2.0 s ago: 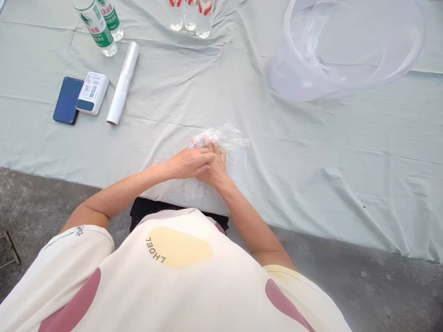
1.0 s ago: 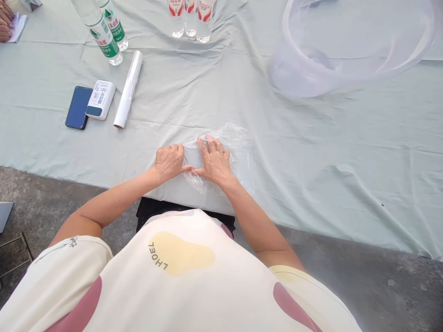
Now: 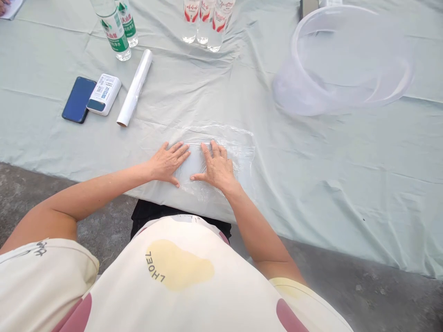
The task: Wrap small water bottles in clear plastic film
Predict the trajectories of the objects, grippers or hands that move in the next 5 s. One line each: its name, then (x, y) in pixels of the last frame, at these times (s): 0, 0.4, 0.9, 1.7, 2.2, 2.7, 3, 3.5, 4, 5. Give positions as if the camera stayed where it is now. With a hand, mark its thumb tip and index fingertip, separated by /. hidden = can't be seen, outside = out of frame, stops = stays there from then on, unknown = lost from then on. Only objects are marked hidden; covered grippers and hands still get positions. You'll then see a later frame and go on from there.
small water bottle with red label: (220, 23) (220, 23) (220, 23) (220, 23) (220, 23) (224, 7) (224, 34) (198, 163) (191, 161) (198, 160)
clear plastic film sheet: (208, 161) (206, 157) (211, 168) (207, 170) (211, 163) (214, 166) (215, 163) (217, 156) stops
left hand: (178, 185)/(190, 154) (179, 187)/(189, 149) (200, 166)/(190, 147) (179, 184)/(191, 145) (178, 187)/(188, 146) (179, 187)/(190, 148) (178, 186)/(190, 147) (177, 185)/(188, 146) (180, 167)/(184, 140) (143, 144)/(142, 144)
right hand: (190, 177)/(202, 145) (211, 178)/(217, 148) (206, 200)/(192, 195) (207, 219)/(201, 209) (234, 124)/(237, 112) (209, 33)/(231, 1) (213, 35)/(208, 44) (193, 161)/(200, 166) (185, 159)/(192, 160) (210, 126)/(203, 118)

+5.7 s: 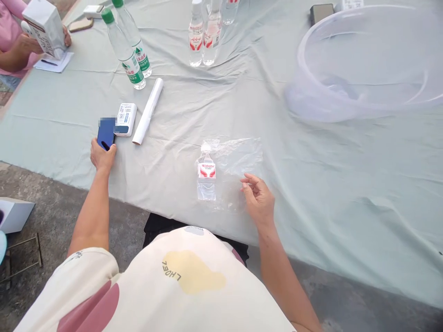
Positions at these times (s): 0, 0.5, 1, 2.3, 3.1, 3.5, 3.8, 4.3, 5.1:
small water bottle with red label: (206, 173) (206, 173) (206, 173) (206, 172) (224, 165) (251, 180) (265, 197) (283, 213) (248, 175)
clear plastic film sheet: (227, 172) (227, 172) (227, 172) (227, 174) (240, 183) (260, 177) (263, 199) (282, 213) (253, 175)
dark blue smartphone: (106, 133) (151, 161) (156, 139) stops
left hand: (114, 147)/(98, 140) (153, 171)/(144, 160) (164, 154)/(149, 145) (207, 198)/(212, 190) (207, 187)/(216, 186) (245, 216)/(250, 223) (274, 271)/(282, 267) (272, 242)/(259, 212) (215, 175)/(220, 169)
right hand: (244, 185)/(242, 176) (235, 184)/(232, 175) (231, 187)/(229, 178) (214, 153)/(203, 141) (251, 156)/(237, 146) (285, 148)/(273, 142) (269, 166)/(269, 162) (296, 184)/(291, 180) (283, 161)/(284, 162)

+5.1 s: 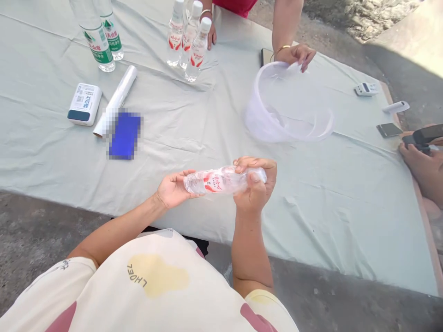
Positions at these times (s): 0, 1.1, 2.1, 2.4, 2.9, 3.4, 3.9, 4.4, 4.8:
small water bottle with red label: (221, 181) (223, 58) outside stops
small water bottle with red label: (198, 51) (198, 51) (198, 51) (198, 51) (199, 45) (199, 101) stops
clear plastic film sheet: (225, 181) (223, 56) outside stops
clear plastic film sheet: hidden hidden hidden hidden hidden (283, 81) (283, 83) (217, 156) (193, 170)
dark blue smartphone: (125, 136) (126, 134) (87, 150) (71, 157) stops
roll of plastic film: (116, 101) (116, 101) (116, 101) (114, 103) (124, 101) (142, 112) (138, 121) stops
left hand: (188, 177)/(193, 172) (129, 149)/(114, 133) unknown
right hand: (248, 170)/(247, 171) (226, 44)/(237, 47) (293, 89)/(291, 91) (266, 65)/(262, 63) (190, 56)/(200, 49) (195, 114)/(201, 100) (277, 102)/(278, 104) (198, 175)/(192, 171) (206, 165)/(201, 167)

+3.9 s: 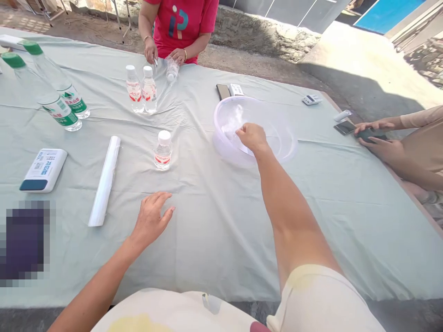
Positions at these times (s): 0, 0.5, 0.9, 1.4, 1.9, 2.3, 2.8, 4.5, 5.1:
small water bottle with red label: (163, 151) (163, 151) (163, 151) (163, 151) (163, 151) (163, 151) (163, 151) (175, 194) (161, 221)
clear plastic film sheet: (234, 123) (186, 209) (165, 230) (151, 224) (160, 237) (164, 226) (174, 229) (165, 232) (164, 228)
left hand: (169, 206)/(171, 196) (176, 210)/(176, 206) (151, 212)/(149, 219) (124, 208)/(129, 212) (130, 207)/(131, 212) (128, 215)/(125, 216) (164, 228)/(169, 225) (144, 258)/(156, 206) (145, 258)/(156, 207)
right hand: (236, 136)/(237, 137) (175, 229)/(169, 223) (180, 215)/(179, 214) (178, 222)/(181, 222) (208, 226)/(207, 222) (152, 247)/(152, 210) (156, 237)/(154, 206) (162, 193)/(164, 193) (145, 223)/(160, 208)

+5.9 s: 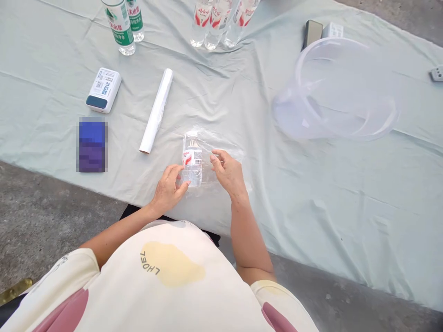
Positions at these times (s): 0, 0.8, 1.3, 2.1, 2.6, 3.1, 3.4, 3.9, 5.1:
small water bottle with red label: (192, 160) (208, 159) (217, 156) (244, 157) (239, 162) (240, 167) (237, 168) (244, 186) (273, 56)
clear plastic film sheet: (215, 164) (226, 163) (230, 159) (249, 153) (241, 158) (248, 163) (247, 166) (246, 186) (273, 55)
left hand: (187, 181)/(186, 169) (213, 182)/(212, 172) (231, 187)/(229, 176) (258, 192)/(254, 191) (242, 171)/(237, 157) (235, 176)/(221, 171) (226, 185)/(219, 169) (226, 197)/(233, 180) (231, 160)/(233, 151)
right hand: (212, 156)/(209, 152) (222, 129)/(213, 131) (213, 129)/(211, 122) (243, 144)/(236, 137) (251, 188)/(245, 189) (227, 197)/(223, 199) (236, 193)/(229, 195) (267, 169)/(256, 166) (320, 13)/(313, 2)

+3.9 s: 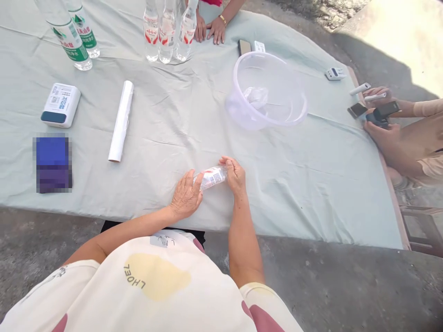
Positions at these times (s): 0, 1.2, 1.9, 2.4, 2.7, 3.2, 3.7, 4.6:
small water bottle with red label: (211, 177) (209, 69) (198, 29) stops
clear plastic film sheet: (257, 97) hidden hidden (253, 96) (229, 90) (203, 151) (212, 156) (193, 152)
clear plastic film sheet: (213, 177) (209, 69) (198, 29) stops
left hand: (199, 191)/(202, 174) (195, 156)/(197, 149) (194, 154)/(197, 150) (194, 155)/(197, 152) (180, 141)/(196, 149) (186, 145)/(185, 149) (191, 150)/(186, 153) (160, 139)/(157, 138)
right hand: (226, 160)/(220, 159) (232, 39)/(228, 31) (221, 31)/(227, 16) (258, 80)/(259, 82) (219, 108)/(221, 108) (199, 151)/(190, 160) (200, 149)/(207, 133) (250, 154)/(257, 149)

